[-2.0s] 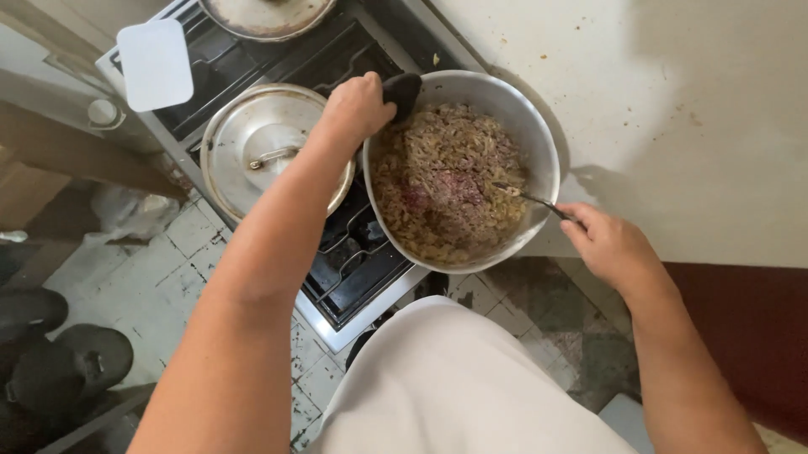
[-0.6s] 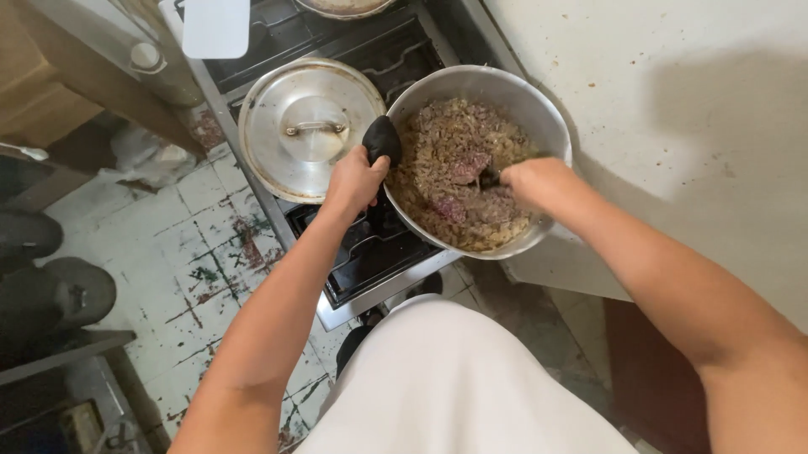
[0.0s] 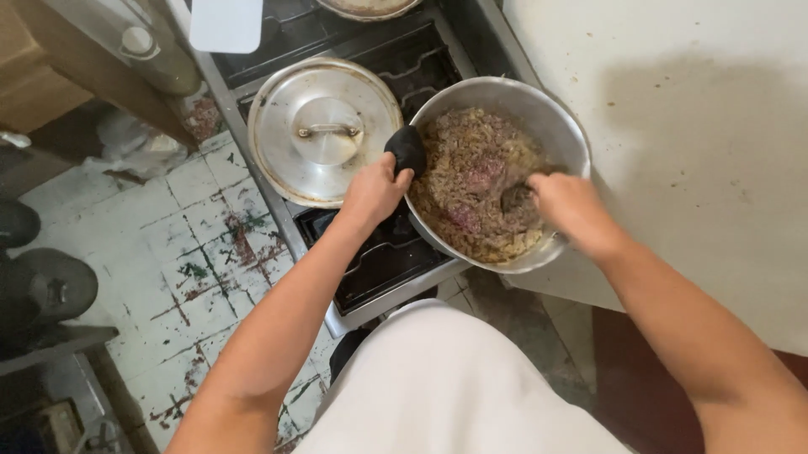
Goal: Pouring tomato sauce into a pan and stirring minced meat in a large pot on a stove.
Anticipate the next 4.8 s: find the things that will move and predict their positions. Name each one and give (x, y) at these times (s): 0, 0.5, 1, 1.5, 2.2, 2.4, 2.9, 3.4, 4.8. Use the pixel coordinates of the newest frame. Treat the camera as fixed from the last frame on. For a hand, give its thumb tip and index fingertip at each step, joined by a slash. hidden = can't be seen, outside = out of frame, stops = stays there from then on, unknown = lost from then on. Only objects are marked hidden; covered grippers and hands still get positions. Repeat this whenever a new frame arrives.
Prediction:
black slotted spatula: (518, 195) (516, 195) (495, 181) (497, 185) (479, 183) (472, 166) (472, 178) (523, 168) (530, 130)
black pot holder cloth: (405, 150) (404, 148) (403, 149) (404, 150) (402, 157) (403, 157) (403, 164) (407, 131) (402, 187)
left hand: (408, 169)/(394, 178) (403, 170)/(395, 180) (403, 168)/(396, 177) (407, 172)/(395, 182) (406, 178)/(394, 188) (405, 180)/(394, 192) (406, 185)/(391, 197) (412, 159)/(385, 158) (419, 205)/(404, 216)
right hand: (533, 198)/(536, 194) (536, 209)/(531, 204) (521, 196)/(518, 194) (525, 200)/(516, 195) (495, 204)/(491, 197) (481, 181)/(485, 177) (481, 197)/(486, 191) (548, 187)/(556, 180) (557, 143)/(557, 153)

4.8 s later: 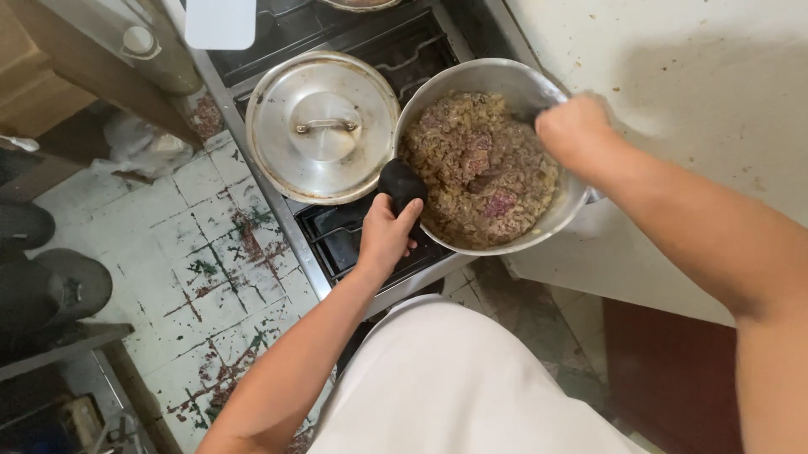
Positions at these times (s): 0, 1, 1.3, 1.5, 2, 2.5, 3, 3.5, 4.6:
black slotted spatula: (533, 121) (493, 165) (521, 147) (522, 155) (507, 97) (524, 122) (532, 168) (511, 179) (526, 188)
black pot holder cloth: (401, 184) (414, 193) (414, 193) (414, 193) (399, 165) stops
left hand: (418, 202)/(405, 214) (432, 210)/(411, 224) (434, 213)/(412, 224) (426, 212)/(406, 222) (404, 185)/(393, 199) (406, 190)/(394, 198) (405, 191)/(393, 198) (407, 193)/(393, 199) (411, 196)/(398, 202)
right hand: (561, 134)/(562, 144) (507, 164)/(508, 170) (530, 147)/(533, 158) (526, 163)/(530, 161) (533, 122)/(521, 111) (554, 143)/(545, 139) (560, 175)/(552, 174) (540, 179)/(534, 177) (541, 191)/(553, 189)

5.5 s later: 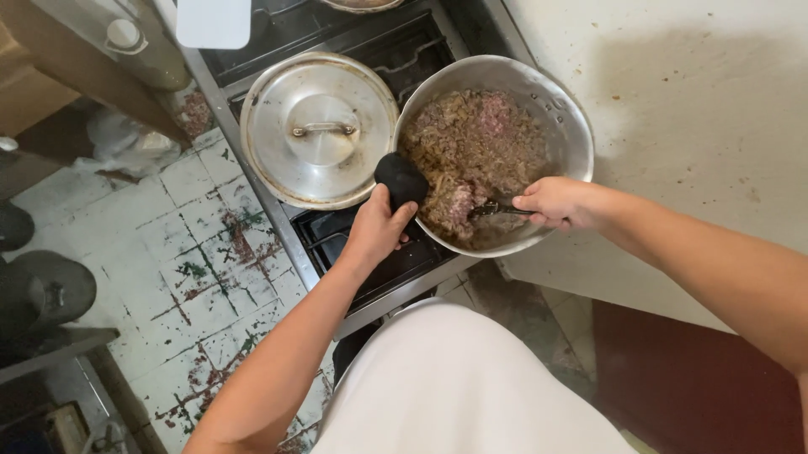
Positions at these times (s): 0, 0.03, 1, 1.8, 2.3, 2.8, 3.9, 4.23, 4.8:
black slotted spatula: (497, 208) (497, 210) (514, 205) (504, 180) (525, 154) (533, 184) (484, 118) (503, 186) (564, 129)
right hand: (516, 200)/(524, 218) (515, 200)/(524, 217) (538, 210)/(549, 220) (520, 181)/(520, 196) (542, 184)/(542, 162) (562, 193)/(561, 192) (494, 143)/(493, 140) (535, 196)/(520, 189) (577, 152)/(576, 151)

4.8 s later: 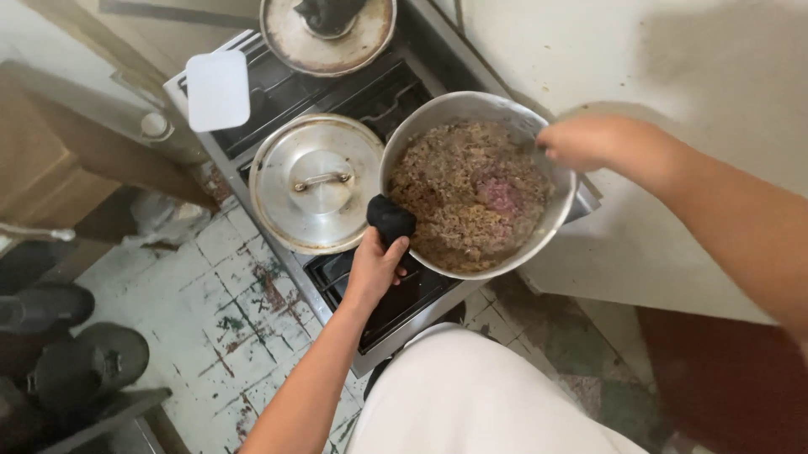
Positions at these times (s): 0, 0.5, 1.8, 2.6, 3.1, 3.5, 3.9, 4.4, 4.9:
black slotted spatula: (535, 143) (448, 183) (491, 223) (495, 165) (516, 171) (521, 191) (548, 191) (548, 199) (543, 209)
black pot holder cloth: (390, 219) (389, 218) (392, 221) (398, 225) (397, 225) (395, 224) (323, 211) (338, 187) (338, 184)
left hand: (406, 238)/(397, 243) (404, 239)/(395, 243) (406, 241)/(396, 248) (413, 246)/(401, 254) (413, 245)/(401, 254) (408, 248)/(398, 251) (335, 232)/(321, 227) (331, 198)/(319, 182) (323, 187)/(321, 178)
right hand: (551, 162)/(552, 161) (475, 197)/(469, 193) (523, 227)/(509, 221) (513, 167)/(513, 165) (547, 182)/(548, 182) (546, 199)/(546, 195) (577, 227)/(580, 221) (579, 243)/(581, 235) (572, 255)/(569, 256)

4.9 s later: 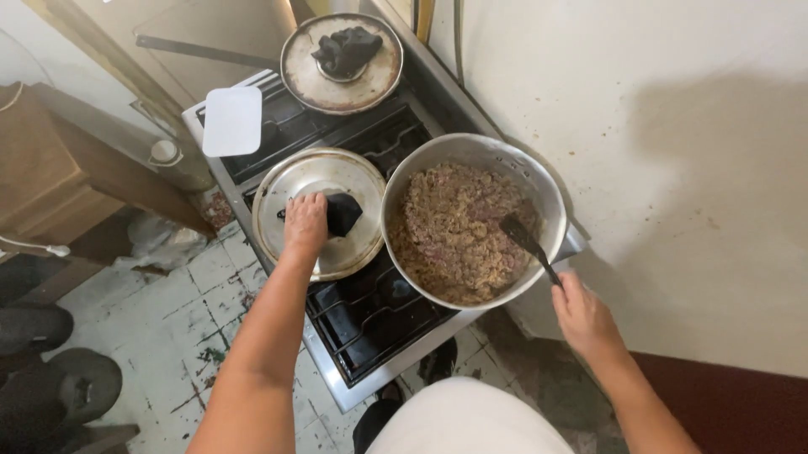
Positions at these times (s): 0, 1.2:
black slotted spatula: (532, 246) (560, 240)
black pot holder cloth: (337, 213) (300, 185)
silver pot lid with metal handle: (321, 213) (277, 171)
left hand: (323, 215)/(321, 206) (275, 189)/(280, 176)
right hand: (558, 291)/(555, 293) (575, 285)/(568, 297)

